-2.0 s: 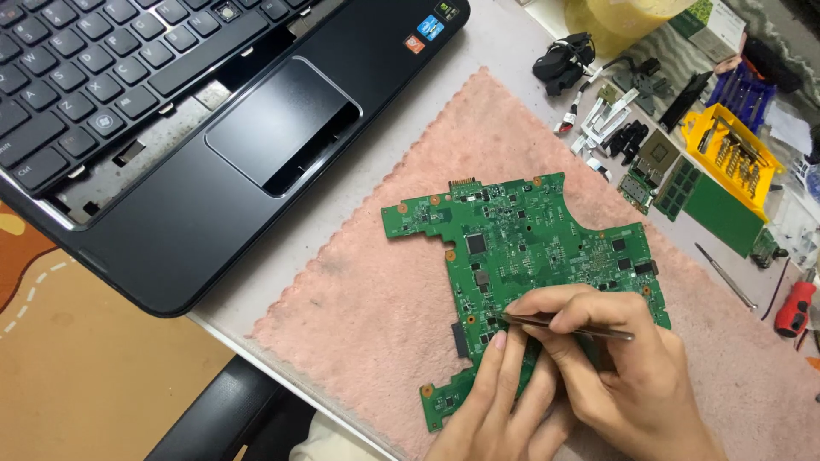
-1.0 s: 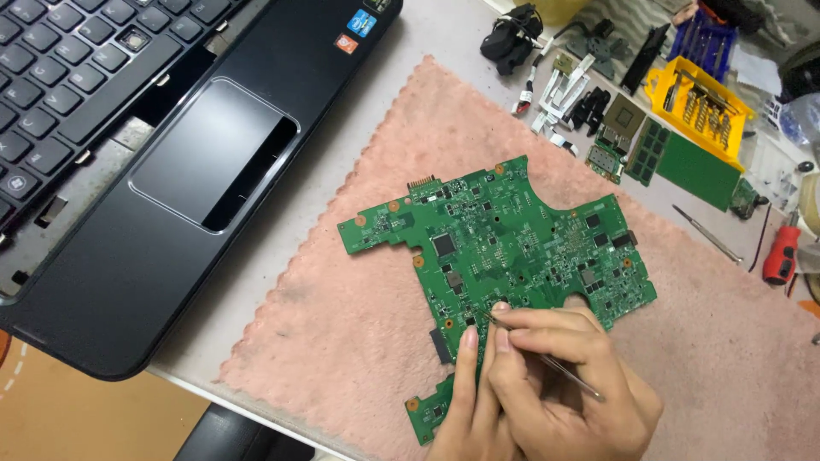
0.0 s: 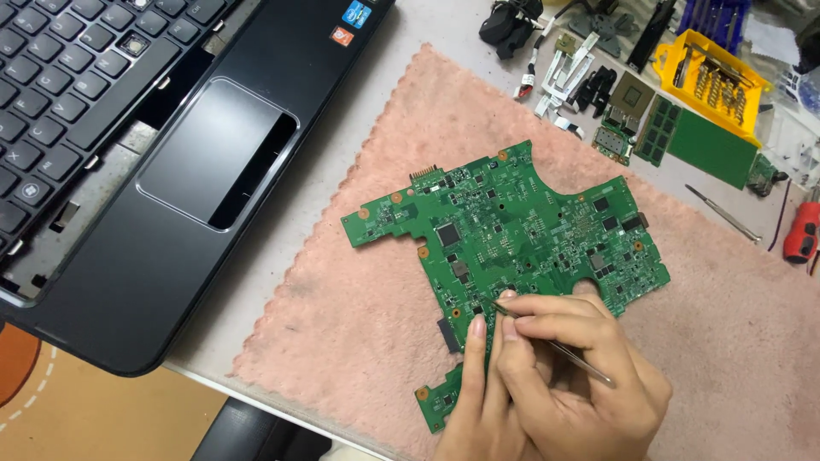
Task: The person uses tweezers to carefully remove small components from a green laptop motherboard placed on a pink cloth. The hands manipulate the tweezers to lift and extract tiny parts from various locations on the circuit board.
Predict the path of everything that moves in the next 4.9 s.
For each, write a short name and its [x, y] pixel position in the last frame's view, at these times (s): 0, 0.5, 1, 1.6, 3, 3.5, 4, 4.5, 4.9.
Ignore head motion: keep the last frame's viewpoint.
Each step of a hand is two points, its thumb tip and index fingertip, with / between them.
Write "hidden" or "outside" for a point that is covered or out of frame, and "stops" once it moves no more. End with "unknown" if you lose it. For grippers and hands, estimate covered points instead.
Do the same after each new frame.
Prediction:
metal tweezers: [555, 344] [558, 344] [552, 341] [547, 344] [552, 273] [551, 277] [562, 272] [545, 321] [550, 325]
left hand: [552, 382]/[551, 317] [555, 385]/[554, 318] [556, 384]/[555, 319] [557, 380]/[560, 314] [575, 375]/[589, 323] [572, 377]/[586, 324] [569, 384]/[585, 329] [552, 386]/[555, 317] [550, 386]/[554, 318]
right hand: [521, 317]/[521, 332] [519, 313]/[521, 331] [514, 308]/[519, 323] [512, 318]/[511, 327] [522, 286]/[550, 272] [519, 290]/[548, 276] [522, 293]/[552, 278] [500, 297]/[512, 307] [506, 294]/[509, 309]

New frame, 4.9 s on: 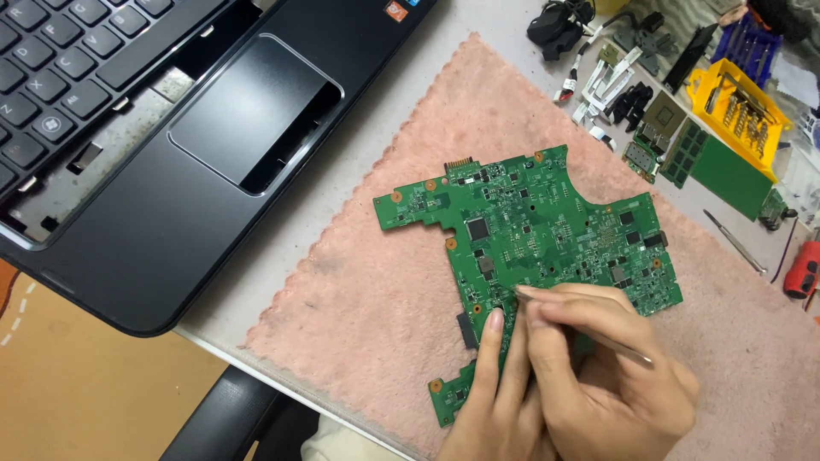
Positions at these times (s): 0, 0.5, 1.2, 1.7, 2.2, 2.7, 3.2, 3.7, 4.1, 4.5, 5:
metal tweezers: [583, 328] [570, 325] [559, 337] [565, 335] [564, 342] [551, 345] [547, 344] [579, 293] [575, 272] [590, 285] [569, 354]
left hand: [563, 389]/[574, 323] [566, 389]/[578, 323] [559, 382]/[568, 318] [564, 382]/[572, 315] [562, 381]/[570, 318] [555, 383]/[563, 321] [553, 381]/[558, 321] [581, 385]/[600, 336] [583, 385]/[605, 339] [581, 388]/[599, 343] [557, 384]/[577, 320]
right hand: [538, 293]/[542, 308] [532, 293]/[531, 303] [516, 299]/[518, 303] [525, 297]/[524, 299] [528, 293]/[521, 296] [517, 297]/[512, 296] [517, 297]/[510, 297] [541, 293]/[531, 289] [544, 286]/[555, 270] [544, 300]/[570, 289] [523, 319]/[528, 320]

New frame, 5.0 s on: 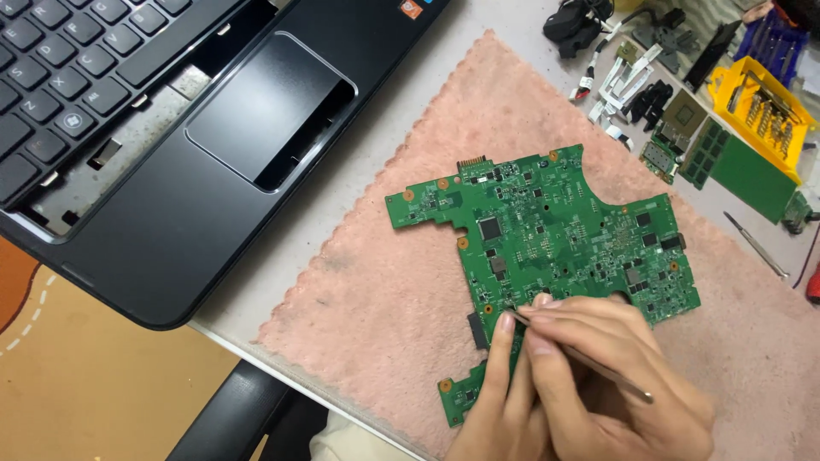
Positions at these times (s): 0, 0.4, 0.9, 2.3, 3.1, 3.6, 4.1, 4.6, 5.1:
metal tweezers: [582, 357] [567, 359] [581, 353] [581, 294] [579, 290] [577, 287] [580, 281] stops
left hand: [569, 387]/[590, 323] [564, 382]/[584, 318] [572, 390]/[587, 324] outside/[620, 361] [606, 387]/[619, 354] [597, 396]/[624, 361] [597, 402]/[619, 362] [591, 402]/[614, 358] [591, 404]/[610, 363]
right hand: [535, 320]/[540, 321] [528, 323]/[522, 326] [538, 317]/[537, 317] [553, 301]/[591, 294] [551, 298]/[588, 294] [548, 298]/[585, 290] [550, 291]/[589, 284] stops

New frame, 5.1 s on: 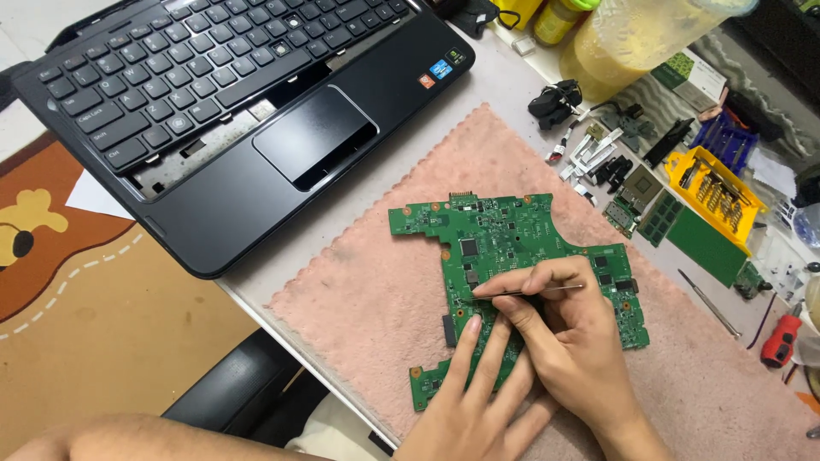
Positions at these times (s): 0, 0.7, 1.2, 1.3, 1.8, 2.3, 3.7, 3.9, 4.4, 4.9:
metal tweezers: [527, 292] [526, 291] [524, 292] [524, 292] [510, 340] [506, 344] [523, 298] stops
left hand: [538, 414]/[559, 381] [538, 412]/[554, 382] [537, 409]/[550, 383] [538, 410]/[554, 380] [523, 415]/[547, 351] [523, 412]/[545, 353] [538, 416]/[561, 381] stops
right hand: [505, 298]/[534, 292] [504, 297]/[531, 291] [504, 298]/[530, 291] [504, 298]/[530, 292] [481, 314]/[485, 307] [479, 314]/[479, 312] [503, 304]/[522, 297] stops

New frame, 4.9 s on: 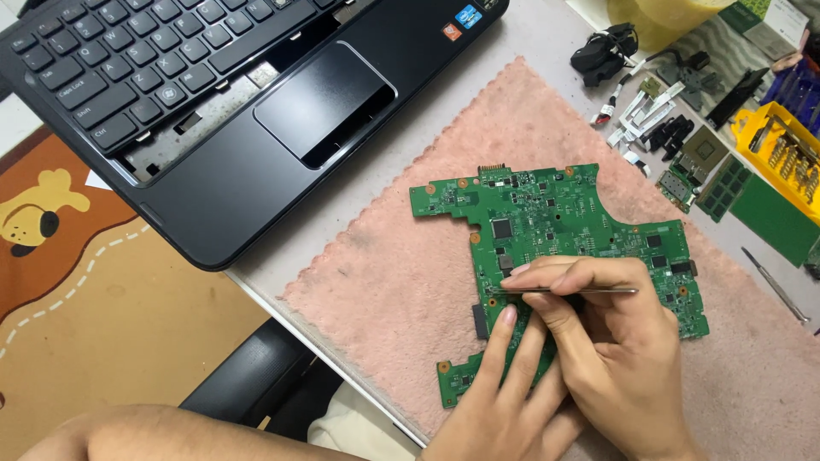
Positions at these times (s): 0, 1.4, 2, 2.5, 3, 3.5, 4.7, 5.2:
metal tweezers: [565, 291] [571, 284] [560, 283] [563, 283] [560, 276] [552, 274] [563, 273] [553, 308]
left hand: [577, 409]/[600, 369] [580, 413]/[604, 373] [579, 409]/[606, 372] [581, 408]/[603, 373] [580, 413]/[605, 373] [577, 413]/[606, 370] [576, 414]/[604, 372] [572, 401]/[592, 333]
right hand: [539, 293]/[563, 290] [537, 289]/[552, 274] [537, 289]/[546, 281] [541, 290]/[551, 281] [530, 282]/[548, 273] [526, 280]/[535, 270] [531, 277]/[545, 266] [515, 293]/[539, 297]

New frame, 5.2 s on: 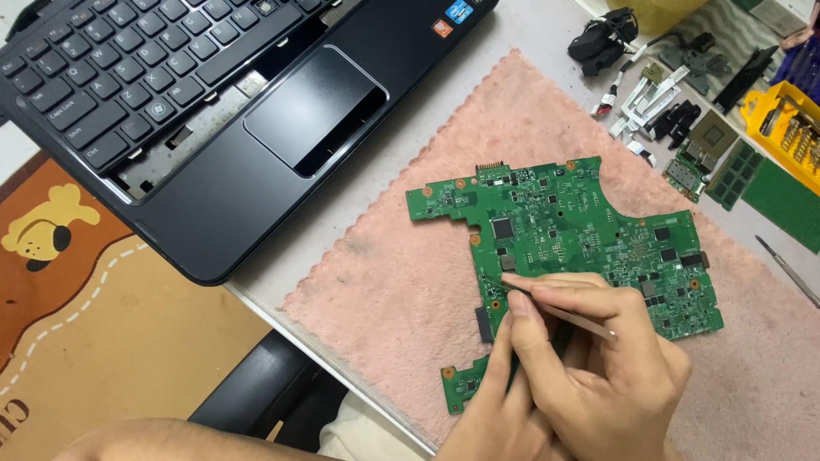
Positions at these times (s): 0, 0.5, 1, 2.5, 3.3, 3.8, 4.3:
metal tweezers: [557, 310] [554, 315] [553, 326] [692, 280] [691, 362] [685, 404] [633, 451]
green laptop motherboard: [565, 260] [565, 260] [565, 260] [565, 260] [580, 268] [580, 316] [587, 326]
left hand: [582, 402]/[601, 332] [578, 400]/[598, 332] [571, 390]/[593, 326] [612, 400]/[639, 371] [505, 363]/[549, 180] [532, 425]/[533, 241] [519, 417]/[556, 227]
right hand: [518, 295]/[542, 299] [516, 296]/[536, 305] [514, 299]/[527, 306] [651, 274]/[645, 251] [654, 363]/[640, 335] [639, 398]/[646, 389] [596, 429]/[599, 423]

